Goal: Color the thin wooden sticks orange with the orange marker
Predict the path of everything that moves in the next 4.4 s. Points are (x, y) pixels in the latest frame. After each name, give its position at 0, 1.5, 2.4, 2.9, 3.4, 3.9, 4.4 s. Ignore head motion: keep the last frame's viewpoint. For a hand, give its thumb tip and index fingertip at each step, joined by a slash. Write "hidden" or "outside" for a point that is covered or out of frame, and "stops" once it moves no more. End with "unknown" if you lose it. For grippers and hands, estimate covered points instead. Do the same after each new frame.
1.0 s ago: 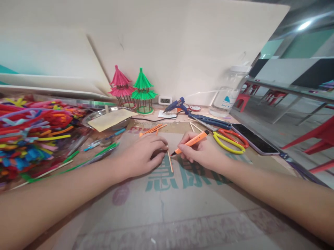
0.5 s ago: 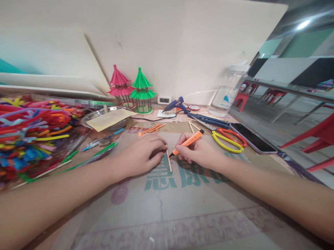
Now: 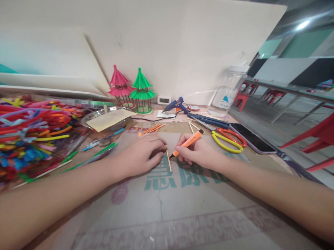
right hand: (174, 149)/(179, 150) (173, 153)/(179, 152) (174, 154)/(181, 153) (175, 155)/(181, 155) (176, 160)/(181, 158) (175, 153)/(180, 154) (174, 158)/(179, 159)

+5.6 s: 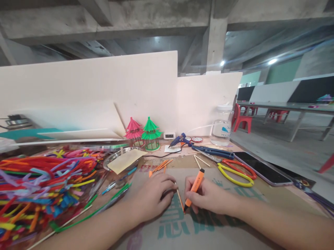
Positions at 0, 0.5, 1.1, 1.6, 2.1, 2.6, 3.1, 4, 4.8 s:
orange marker: (195, 189) (196, 183) (197, 180) (198, 183) (199, 185) (199, 186) (199, 186) (197, 178) (197, 179)
right hand: (185, 199)/(188, 198) (183, 192)/(183, 191) (186, 184)/(190, 188) (187, 190)/(192, 192) (188, 195)/(193, 195) (189, 199)/(194, 198) (190, 198)/(194, 197) (186, 185)/(190, 187) (185, 184)/(189, 186)

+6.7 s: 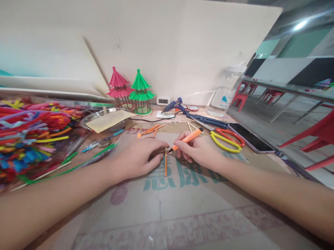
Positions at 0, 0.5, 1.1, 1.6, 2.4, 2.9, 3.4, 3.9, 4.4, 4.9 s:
thin wooden stick: (166, 164) (172, 159) stops
left hand: (161, 155)/(170, 150) (170, 170)/(174, 169) (168, 168)/(169, 168) (167, 167)/(168, 168) (168, 168)/(168, 168) (168, 168)/(166, 168) stops
right hand: (174, 143)/(177, 146) (176, 137)/(178, 141) (176, 144)/(182, 145) (176, 142)/(181, 144) (177, 137)/(181, 140) stops

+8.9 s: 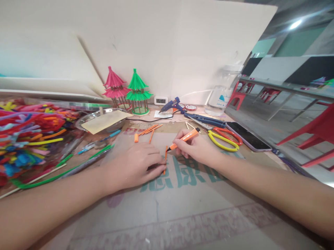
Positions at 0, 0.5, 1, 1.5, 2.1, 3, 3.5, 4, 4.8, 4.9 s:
orange marker: (184, 139) (184, 137) (184, 136) (185, 137) (185, 135) (184, 139) (183, 138) (184, 135) (178, 144) (175, 152)
thin wooden stick: (165, 160) (166, 160) (168, 160) (168, 160) (168, 159) (168, 158) (167, 159) (167, 159) (164, 168) (163, 169)
left hand: (165, 166)/(161, 169) (165, 166)/(161, 169) (165, 168)/(170, 166) (165, 168)/(171, 165) (165, 169)/(170, 166) (165, 168)/(171, 166) (164, 168)/(170, 167) (161, 165)/(168, 148) (161, 169)/(169, 160) (159, 168)/(165, 160)
right hand: (172, 142)/(177, 144) (174, 138)/(178, 142) (174, 137)/(178, 140) (175, 139)/(179, 141) (175, 136)/(179, 140) (174, 141)/(179, 144) (173, 140)/(177, 144) (173, 132)/(171, 139) (167, 152)/(164, 143) (164, 174)/(160, 152)

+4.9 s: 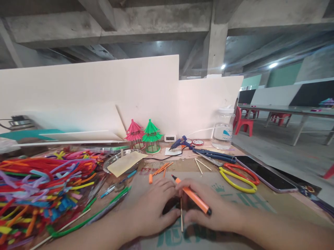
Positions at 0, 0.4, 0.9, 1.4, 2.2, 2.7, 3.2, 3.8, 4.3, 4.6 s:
orange marker: (191, 194) (185, 215) (189, 205) (197, 175) (199, 179) (197, 179) (196, 181) (196, 184) (196, 184) (197, 187)
thin wooden stick: (182, 214) (183, 220) (183, 212) (183, 212) (183, 208) stops
left hand: (177, 213)/(183, 204) (176, 212)/(183, 207) (177, 206)/(181, 205) (179, 207)/(185, 199) (178, 207)/(183, 193) (181, 206)/(185, 194) (179, 201)/(184, 196) stops
right hand: (184, 221)/(177, 194) (185, 238)/(174, 219) (186, 222)/(178, 205) (189, 171)/(184, 177) (190, 175)/(194, 184) (188, 178)/(192, 183) (186, 180)/(191, 185) (186, 184)/(192, 190) (186, 184)/(192, 189) (186, 188)/(191, 192)

